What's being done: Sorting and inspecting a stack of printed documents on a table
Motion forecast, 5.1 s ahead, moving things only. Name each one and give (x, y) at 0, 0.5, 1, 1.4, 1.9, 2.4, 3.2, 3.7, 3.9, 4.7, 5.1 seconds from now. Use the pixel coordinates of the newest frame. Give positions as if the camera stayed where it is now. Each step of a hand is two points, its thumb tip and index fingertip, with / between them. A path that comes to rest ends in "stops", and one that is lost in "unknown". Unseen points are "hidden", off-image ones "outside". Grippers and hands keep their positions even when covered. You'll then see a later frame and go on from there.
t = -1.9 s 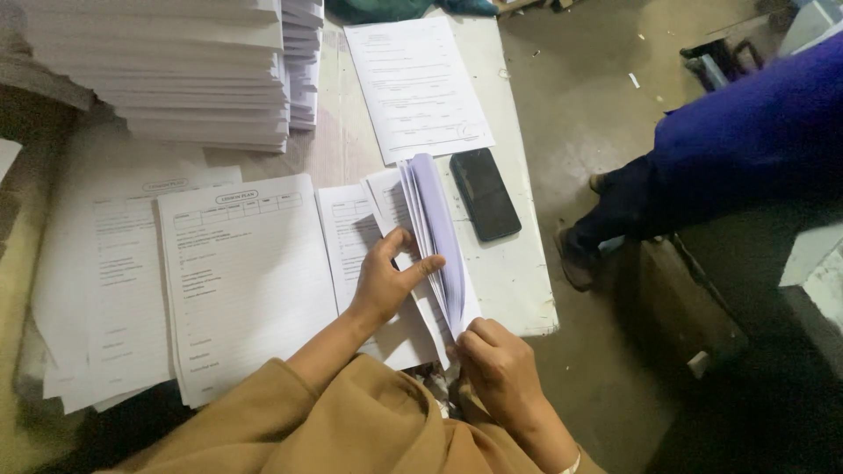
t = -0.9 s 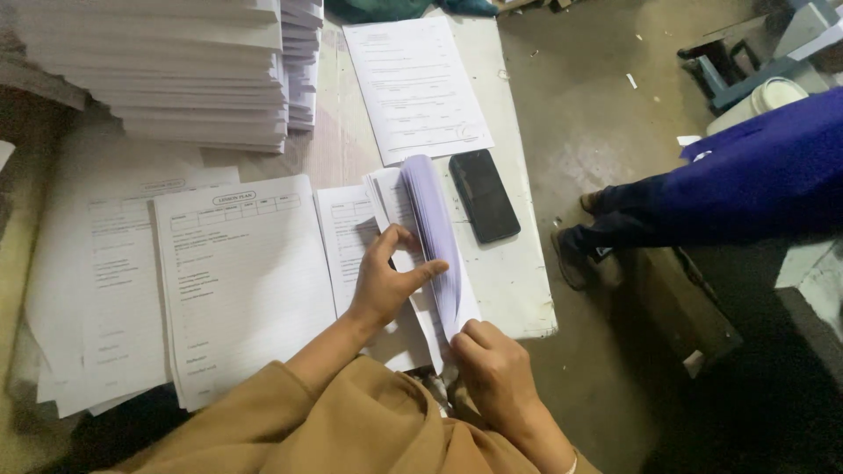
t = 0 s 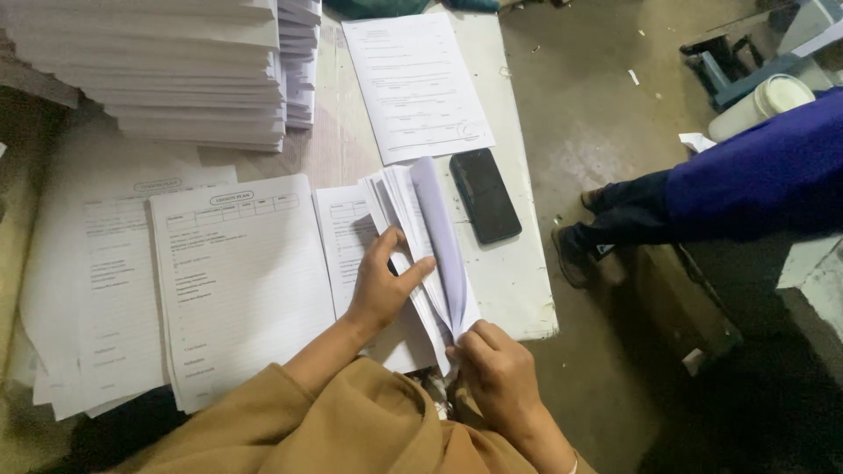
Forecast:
left hand: (431, 258)/(416, 253) (410, 261)/(427, 234) (438, 263)/(413, 249) (436, 260)/(413, 247) (421, 256)/(407, 247) (435, 259)/(416, 246) (434, 258)/(411, 244) (411, 259)/(421, 221) (429, 257)/(411, 224) (432, 257)/(405, 231) (412, 258)/(395, 194)
right hand: (454, 344)/(470, 359) (455, 339)/(472, 354) (450, 349)/(464, 366) (450, 345)/(472, 368) (460, 338)/(475, 351) (454, 352)/(467, 365) (451, 348)/(470, 367) (455, 337)/(472, 348) (456, 352)/(465, 364) (451, 347)/(466, 364) (457, 338)/(481, 342)

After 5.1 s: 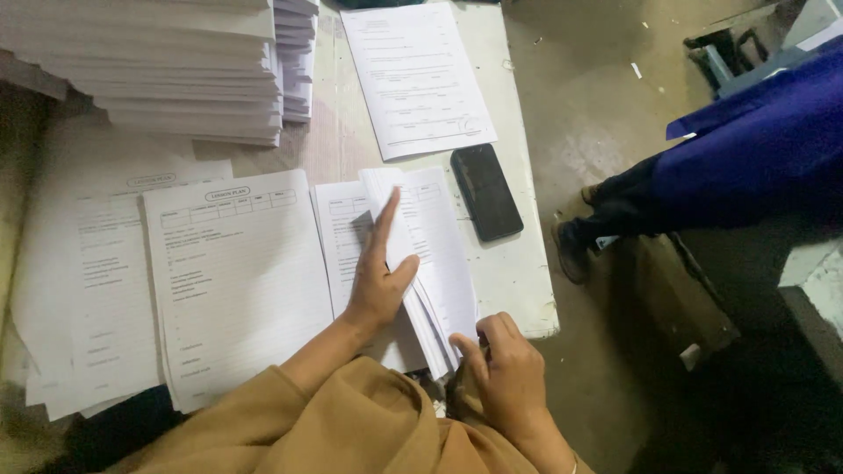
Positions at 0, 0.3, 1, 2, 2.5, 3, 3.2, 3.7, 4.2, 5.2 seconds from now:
left hand: (412, 257)/(395, 193) (434, 259)/(405, 206) (435, 260)/(402, 205) (438, 262)/(405, 202) (434, 261)/(402, 204) (420, 258)/(391, 201) (413, 257)/(394, 192) (438, 265)/(404, 207) (434, 262)/(402, 206) (442, 268)/(409, 206)
right hand: (457, 339)/(481, 343) (464, 362)/(465, 363) (451, 352)/(463, 364) (460, 361)/(459, 366) (467, 363)/(454, 362) (454, 343)/(467, 359) (458, 340)/(486, 345) (465, 370)/(464, 366) stops

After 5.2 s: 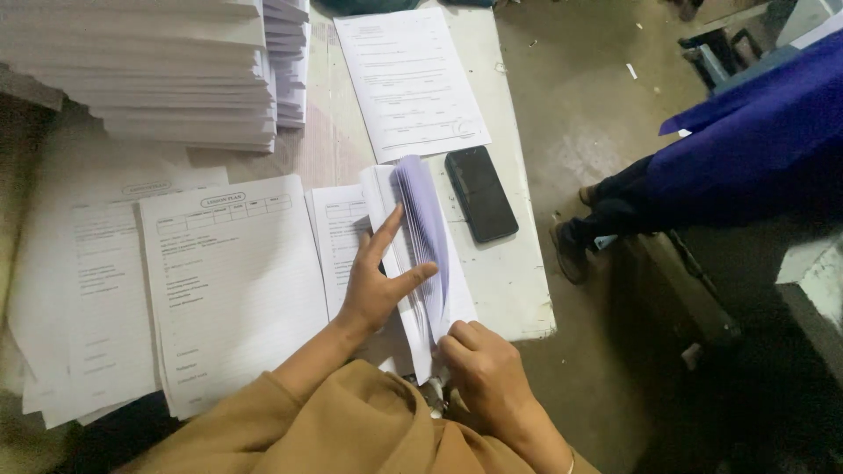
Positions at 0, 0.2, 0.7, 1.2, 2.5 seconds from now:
right hand: (454, 366)/(456, 365) (456, 370)/(456, 369) (460, 364)/(460, 367) (448, 350)/(462, 365) (455, 364)/(450, 367)

